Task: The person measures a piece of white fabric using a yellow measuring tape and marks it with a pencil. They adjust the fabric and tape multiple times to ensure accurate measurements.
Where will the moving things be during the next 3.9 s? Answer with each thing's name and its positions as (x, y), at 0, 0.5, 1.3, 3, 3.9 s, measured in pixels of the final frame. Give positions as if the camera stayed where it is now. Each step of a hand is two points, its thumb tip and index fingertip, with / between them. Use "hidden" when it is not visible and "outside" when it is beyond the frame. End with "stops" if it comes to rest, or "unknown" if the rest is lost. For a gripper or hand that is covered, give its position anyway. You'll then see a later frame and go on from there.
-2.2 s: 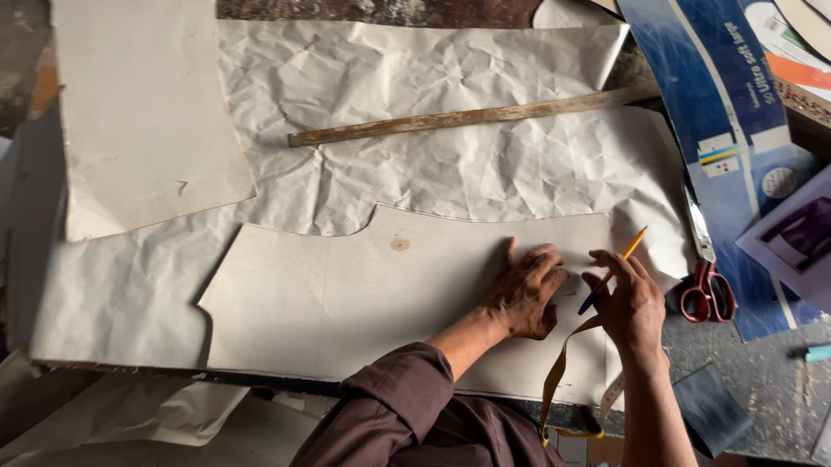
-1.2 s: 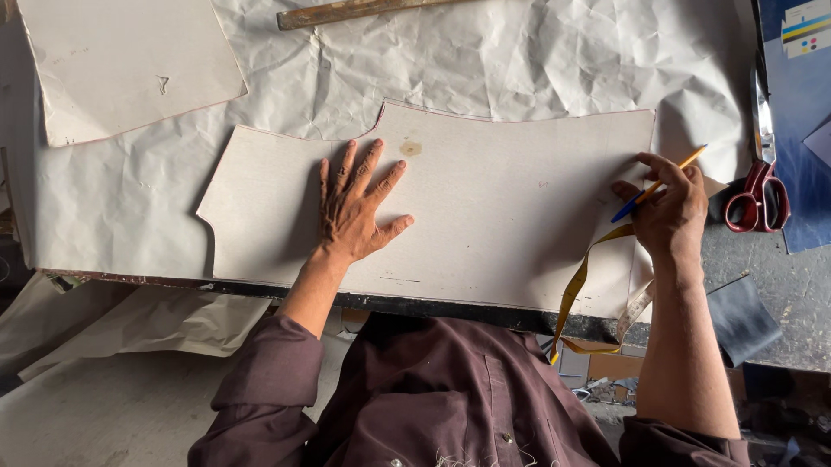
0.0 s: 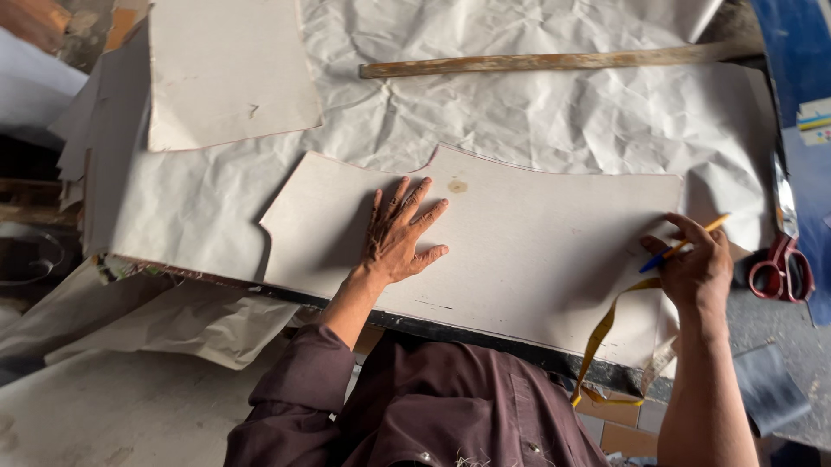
yellow pen with blue cap: (684, 243) (670, 249) (646, 264) (694, 242) outside
yellow measuring tape: (596, 340) (598, 334) (598, 338) (603, 342) (734, 382)
left hand: (450, 247)/(444, 196) (314, 238)/(270, 189) (306, 241)/(277, 197) (301, 242)/(307, 190) (521, 226)/(515, 203)
right hand: (634, 233)/(662, 208) (630, 222)/(653, 200) (619, 226)/(632, 210) (722, 199)/(686, 186) outside

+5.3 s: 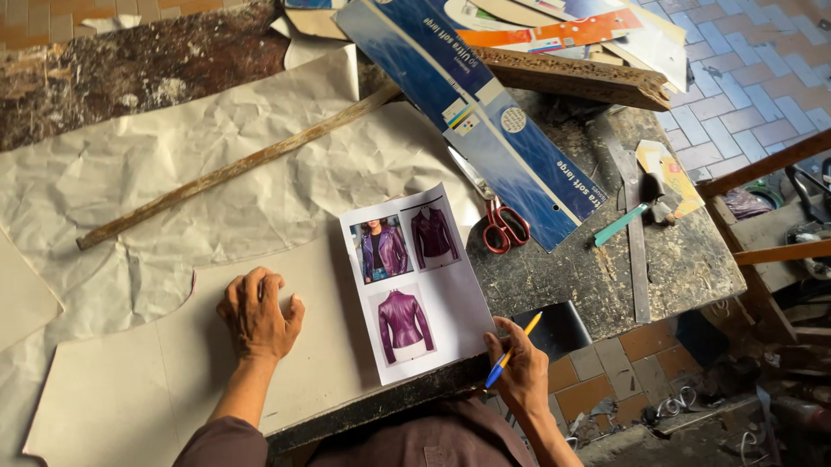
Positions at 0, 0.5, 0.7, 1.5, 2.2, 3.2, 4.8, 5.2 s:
yellow pen with blue cap: (514, 349) (515, 342) (517, 343) (512, 345) (638, 433) (550, 359) outside (489, 441)
yellow measuring tape: hidden hidden hidden hidden (531, 393) (448, 405) outside (409, 459)
printed sheet of purple jacket photos: (415, 282) (421, 284) (420, 284) (415, 285) (400, 275) stops
left hand: (299, 295)/(283, 280) (298, 297)/(281, 280) (298, 298)/(281, 281) (297, 295)/(281, 280) (299, 299)/(284, 285) (297, 303)/(280, 289) (299, 283)/(285, 265) (286, 281)/(268, 263)
right hand: (489, 338)/(496, 322) (482, 338)/(503, 311) (483, 337)/(503, 310) (481, 338)/(494, 318) (540, 429)/(546, 417) (515, 351)/(519, 352) outside (466, 419)/(487, 404)

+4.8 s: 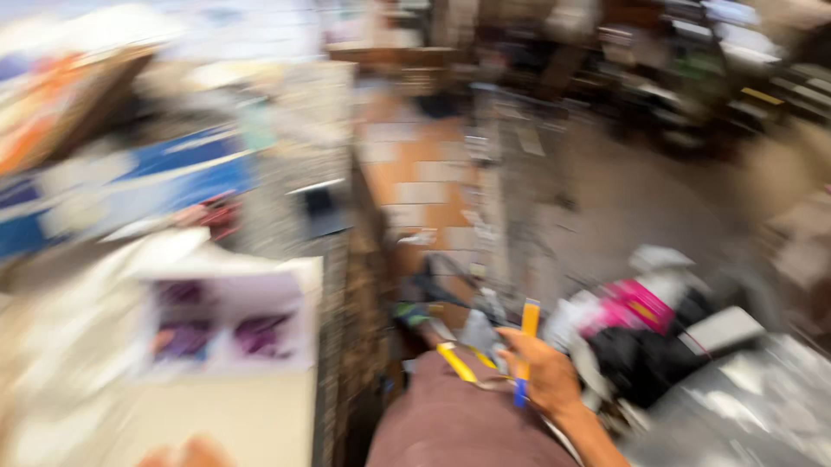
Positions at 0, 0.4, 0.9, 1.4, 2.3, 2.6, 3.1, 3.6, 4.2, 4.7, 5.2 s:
yellow pen with blue cap: (526, 353) (368, 276) (256, 157) (292, 142) (42, 42) (56, 17) (286, 64) (315, 86) (313, 103) (316, 98) (303, 71)
yellow measuring tape: (460, 365) (366, 349) hidden hidden hidden hidden hidden hidden (338, 170) (338, 175) (348, 142)
printed sheet of purple jacket photos: (223, 322) (223, 322) (223, 322) (234, 207) (226, 115) (226, 115) (226, 115) (226, 115) (226, 115) (226, 115) (248, 113)
thick pitted wooden block: (84, 110) (84, 110) (84, 110) (84, 110) (47, 88) (63, 64) (217, 76) (255, 110) (246, 114) (260, 140) (260, 140)
left hand: (177, 429)/(144, 441) (164, 444)/(128, 461) (159, 423)/(129, 436) (146, 409)/(118, 420) (133, 407)/(103, 422) (141, 411)/(108, 426) (155, 413)/(123, 425) (157, 407)/(125, 418) (161, 409)/(140, 426) (165, 413)/(152, 431) (159, 408)/(146, 429)
right hand: (500, 357)/(501, 333) (347, 290)/(342, 269) (233, 185)/(239, 172) (283, 159)/(273, 155) (41, 52)/(27, 43) (68, 38)/(55, 23) (268, 93)/(271, 68) (303, 121)/(309, 91) (294, 135)/(309, 107) (293, 126)/(297, 101) (275, 72)/(283, 79)

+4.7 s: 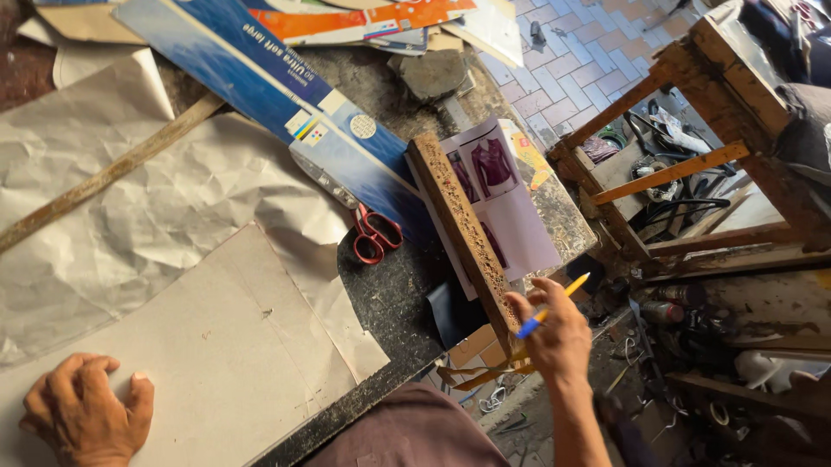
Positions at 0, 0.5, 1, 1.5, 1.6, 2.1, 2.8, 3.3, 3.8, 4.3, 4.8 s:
yellow pen with blue cap: (553, 305) (568, 249) (575, 255) (568, 307) (492, 332) (361, 364) (411, 257) (330, 378) outside (364, 455) (399, 442)
yellow measuring tape: (486, 377) (523, 335) (524, 327) (494, 372) (473, 382) (360, 433) (371, 379) (338, 420) (302, 464) outside outside
long cardboard pattern piece with a stain: (136, 389) (136, 389) (136, 389) (136, 389) (136, 389) (108, 461) (147, 218) (236, 106) stops
left hand: (141, 369)/(115, 374) (142, 364)/(113, 372) (133, 366)/(106, 355) (119, 373)/(85, 355) (112, 376)/(76, 350) (45, 426)/(8, 404) (106, 462)/(105, 451) outside/(256, 434) outside outside outside
right hand: (507, 297)/(535, 278) (548, 224)/(545, 229) (531, 230)/(554, 241) (515, 270)/(536, 262) (444, 316)/(461, 297) (323, 370)/(343, 344) (397, 237)/(387, 240) (301, 377)/(323, 369) outside outside/(343, 457) outside/(374, 447)

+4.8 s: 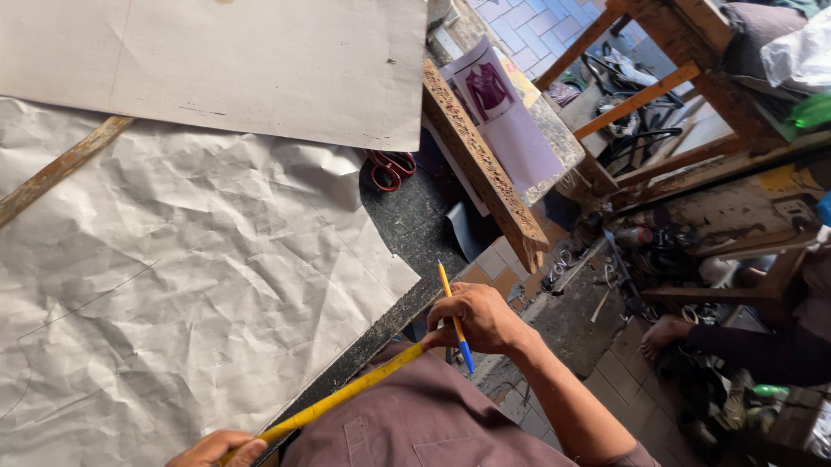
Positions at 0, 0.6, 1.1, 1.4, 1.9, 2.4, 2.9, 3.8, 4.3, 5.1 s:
yellow pen with blue cap: (456, 318) (395, 269) (340, 284) (342, 285) (343, 287) (381, 301) (404, 278) (422, 267) (430, 262) (423, 260)
yellow measuring tape: (348, 390) (260, 409) (198, 455) (190, 464) (196, 461) outside (218, 460) (241, 438) (260, 417) (243, 426)
left hand: (263, 433)/(254, 438) outside outside outside outside outside outside outside outside outside
right hand: (424, 349)/(433, 328) (372, 309)/(380, 299) (307, 335)/(320, 325) (306, 340)/(316, 329) (317, 336)/(320, 325) (357, 327)/(363, 311) (380, 303)/(384, 291) (398, 286)/(408, 277) (412, 288)/(416, 272) (404, 279)/(408, 268)

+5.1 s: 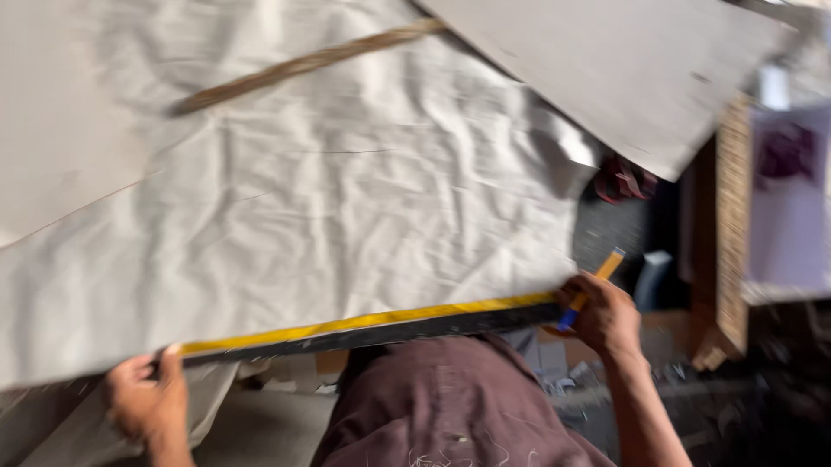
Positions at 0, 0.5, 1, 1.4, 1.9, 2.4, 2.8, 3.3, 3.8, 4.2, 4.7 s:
yellow pen with blue cap: (590, 291) (593, 297) (644, 306) (631, 305) (624, 305) (622, 303) (609, 325) (614, 321) (636, 321) (635, 336) (704, 188)
yellow measuring tape: (370, 319) (400, 315) (418, 312) (414, 313) (419, 312) (424, 311) (431, 309) (428, 311) (427, 300) (429, 285) (528, 269)
left hand: (178, 340)/(143, 352) (532, 318)/(545, 311) (536, 329)/(562, 299) (538, 334)/(565, 301) (537, 334)/(568, 303) (537, 333)/(568, 304) (537, 329)/(549, 310) (526, 331)/(542, 313) (286, 217)/(253, 183) (239, 220)/(202, 188) (349, 167)/(334, 133)
right hand: (559, 295)/(568, 288) (562, 297)/(571, 291) (649, 295)/(608, 288) (597, 302)/(592, 293) (591, 302)/(589, 296) (591, 302)/(589, 295) (584, 319)/(586, 298) (592, 313)/(596, 293) (617, 307)/(615, 301) (616, 324)/(612, 305) (700, 150)/(705, 162)

